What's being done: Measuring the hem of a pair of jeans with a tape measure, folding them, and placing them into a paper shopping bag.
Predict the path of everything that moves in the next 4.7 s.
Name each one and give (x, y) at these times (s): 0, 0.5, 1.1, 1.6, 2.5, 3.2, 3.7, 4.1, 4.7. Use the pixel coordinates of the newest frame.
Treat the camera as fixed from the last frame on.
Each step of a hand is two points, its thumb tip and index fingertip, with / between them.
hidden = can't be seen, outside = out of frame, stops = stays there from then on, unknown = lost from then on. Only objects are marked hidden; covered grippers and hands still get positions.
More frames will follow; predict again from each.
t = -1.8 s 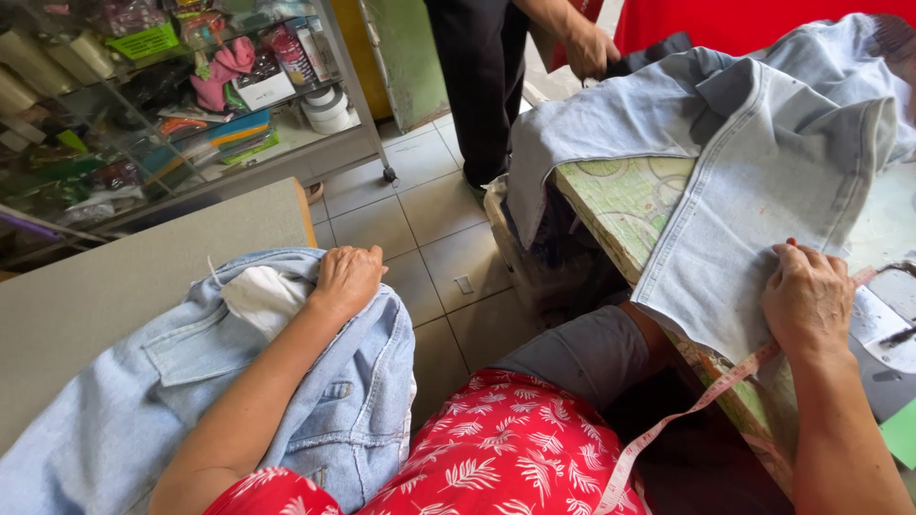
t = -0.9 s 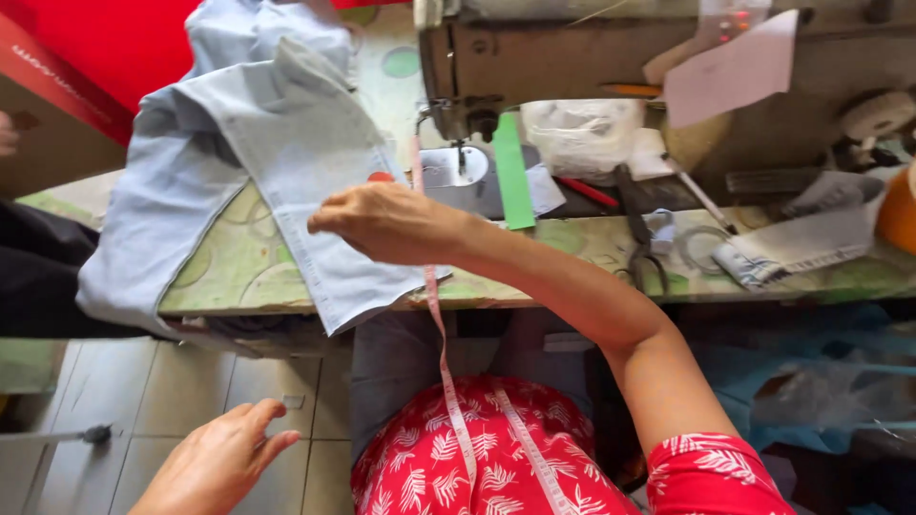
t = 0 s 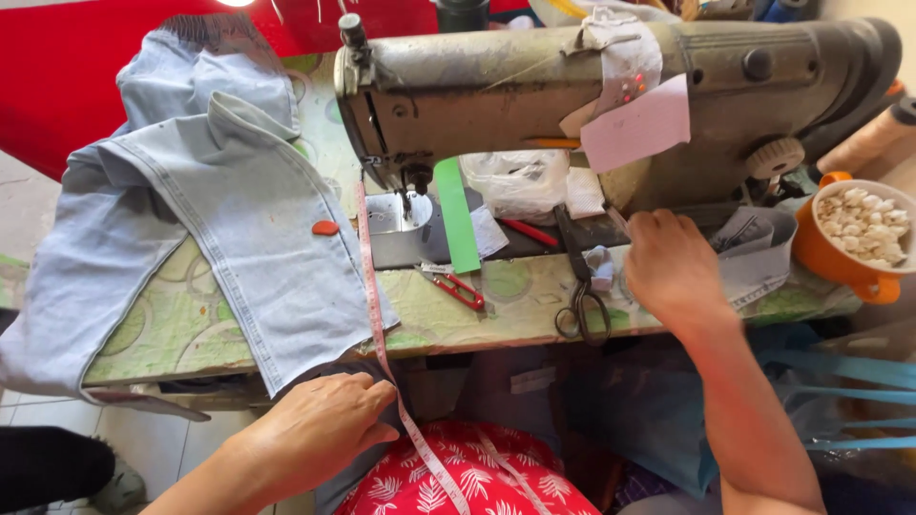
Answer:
white ballpoint pen: (620, 223) (686, 82) outside outside hidden hidden hidden (164, 415) (213, 374)
small cream paper slip: hidden outside outside outside hidden hidden (304, 370) (172, 500) outside
left hand: (397, 433)/(370, 420) (430, 408)/(406, 388) (445, 355)/(439, 351) (440, 353)/(439, 350) (456, 362)/(437, 347) (274, 469)/(242, 447) outside/(223, 482) outside outside
right hand: (644, 244)/(646, 250) outside outside outside unknown

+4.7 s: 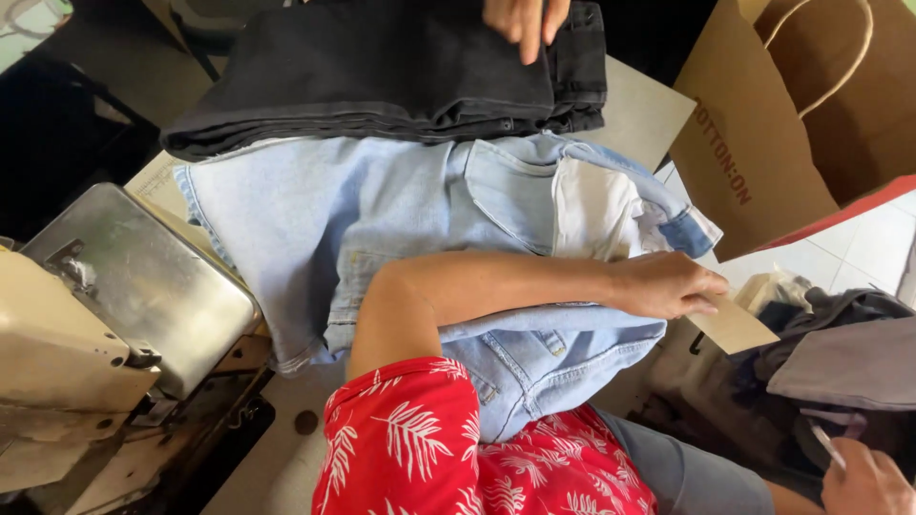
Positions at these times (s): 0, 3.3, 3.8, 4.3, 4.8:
white ballpoint pen: (827, 445) outside stops
small cream paper slip: (730, 323) hidden (725, 301) (695, 308) hidden
right hand: (845, 468)/(834, 444) outside outside unknown

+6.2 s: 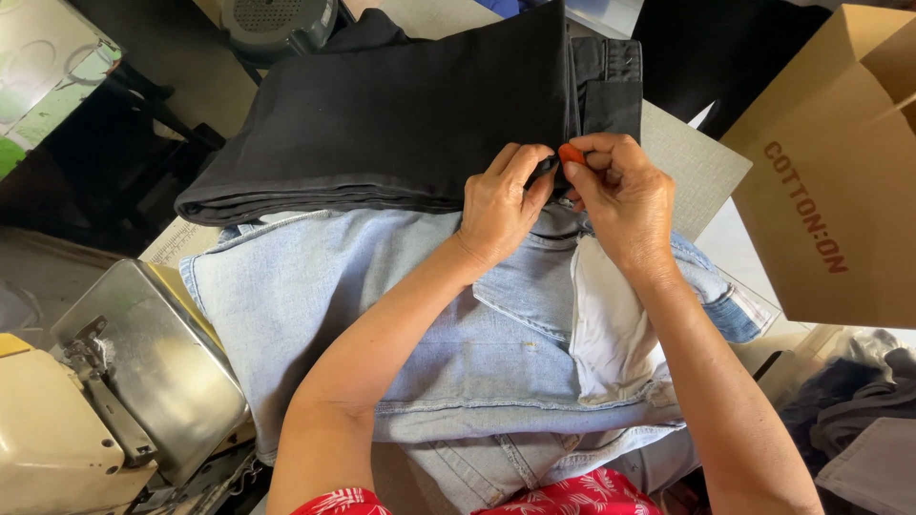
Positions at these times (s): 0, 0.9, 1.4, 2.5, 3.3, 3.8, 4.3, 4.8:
white ballpoint pen: outside outside outside outside outside (792, 246) (711, 183) (729, 175)
small cream paper slip: hidden hidden hidden (774, 497) (743, 342) (705, 187) (681, 184) (678, 192)
red tailor's chalk: (570, 154) (677, 167) outside outside hidden hidden hidden hidden
left hand: (549, 171)/(549, 158) (550, 166)/(550, 160) (710, 232)/(714, 206) (872, 513)/(838, 507) (727, 317)/(758, 321) (668, 166)/(683, 168) (664, 204)/(656, 210) (660, 218)/(648, 212)
right hand: (572, 161)/(577, 145) (670, 180)/(685, 165) outside outside unknown

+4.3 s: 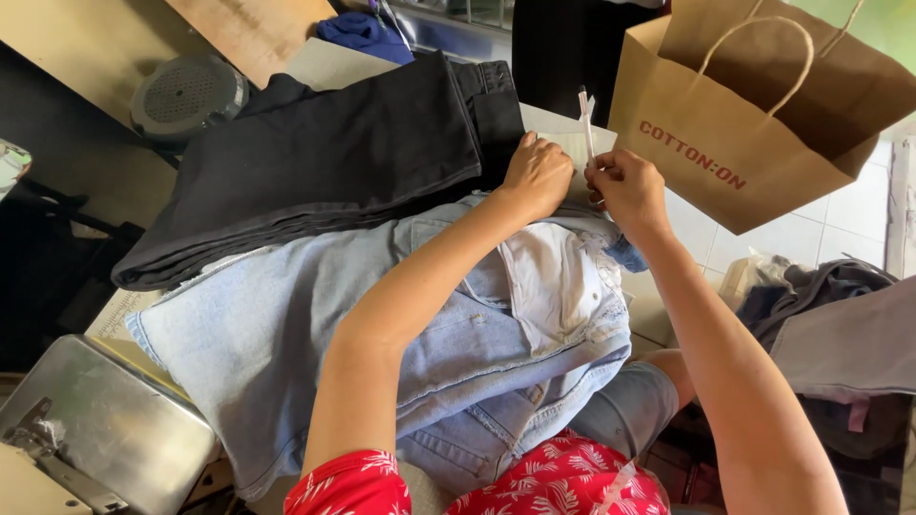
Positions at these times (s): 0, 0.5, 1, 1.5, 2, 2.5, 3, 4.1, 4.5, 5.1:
white ballpoint pen: (588, 139) (596, 127) (601, 126) (606, 123) (593, 126) (762, 247) hidden (779, 226) (868, 239) (873, 506)
small cream paper slip: (571, 150) (581, 157) (585, 152) (594, 152) (643, 140) (626, 144) (656, 113) (642, 148) (641, 137) (639, 147)
brown Cotton On paper bag: (744, 122) (744, 122) (744, 122) (744, 122) (744, 122) (744, 122) (744, 122) (723, 196) (736, 246) (800, 250)
left hand: (563, 169)/(559, 177) (563, 182)/(554, 181) (570, 180)/(556, 179) (569, 177)/(562, 166) (561, 181)/(590, 116) (568, 188)/(555, 180) (565, 169)/(564, 174) (547, 165)/(566, 160) (548, 158)/(574, 143) (670, 92)/(666, 133)
right hand: (592, 171)/(594, 168) (596, 165)/(595, 162) (597, 163)/(595, 163) (601, 160)/(601, 160) (600, 170)/(599, 166) (738, 280)/(739, 267) (687, 239)/(713, 200) (816, 252)/(824, 239) (893, 264)/(892, 247) outside

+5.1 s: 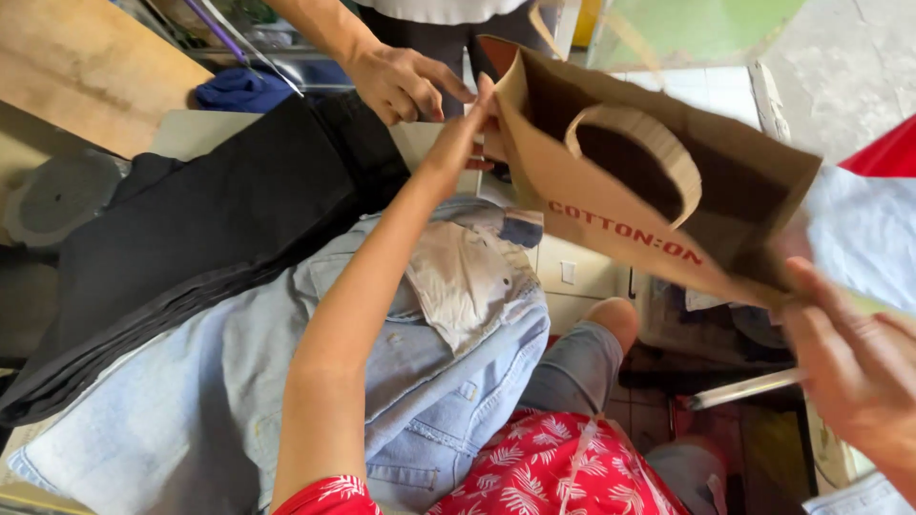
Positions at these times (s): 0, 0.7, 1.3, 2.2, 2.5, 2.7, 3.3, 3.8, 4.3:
white ballpoint pen: (747, 388) (701, 301) (716, 288) (725, 281) (726, 327) (837, 279) (589, 192) (411, 130) (411, 130)
small cream paper slip: (434, 133) (428, 135) (426, 164) (444, 176) stops
brown Cotton On paper bag: (644, 186) (625, 226) (626, 229) (647, 242) (734, 235) (714, 262) (688, 267) (696, 262) (678, 258)
left hand: (482, 80)/(506, 114) (435, 152)/(437, 146) (422, 159)/(427, 148) (601, 167)/(588, 165) (642, 136)/(623, 158) (635, 188)/(624, 172) (588, 212)/(620, 171) (587, 218)/(608, 186) (594, 201)/(607, 196)
right hand: (811, 325)/(784, 301) (787, 274)/(745, 251) (786, 255)/(752, 234) (765, 255)/(762, 253) (760, 307)/(759, 305) (828, 282)/(819, 266) (884, 235)/(877, 203) (815, 188)/(838, 168) (779, 209)/(792, 185)

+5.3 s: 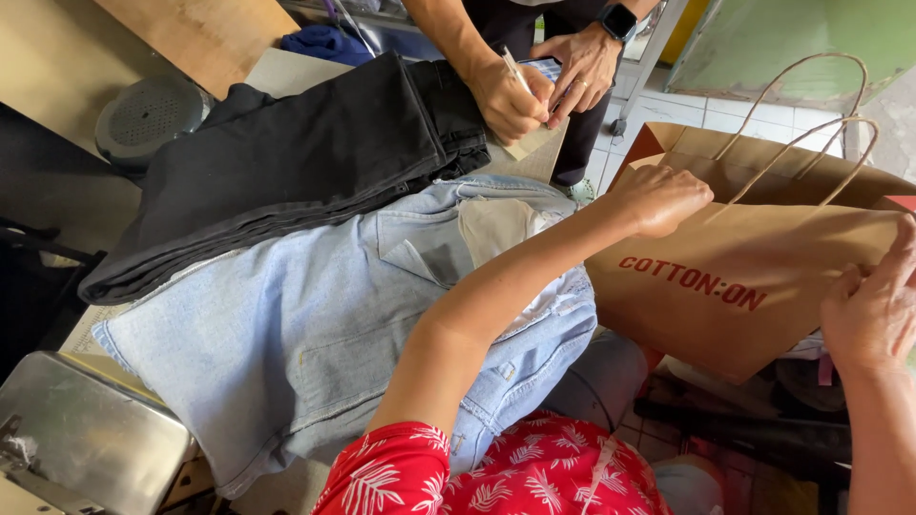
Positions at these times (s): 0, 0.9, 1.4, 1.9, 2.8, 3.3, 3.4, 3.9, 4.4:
left hand: (662, 195)/(679, 211) (652, 194)/(670, 212) (649, 192)/(670, 209) (645, 191)/(666, 209) stops
right hand: (862, 271)/(910, 216) (863, 281)/(899, 223) (863, 282)/(900, 223) (857, 280)/(885, 224) (827, 275)/(829, 229) (815, 279)/(820, 234) stops

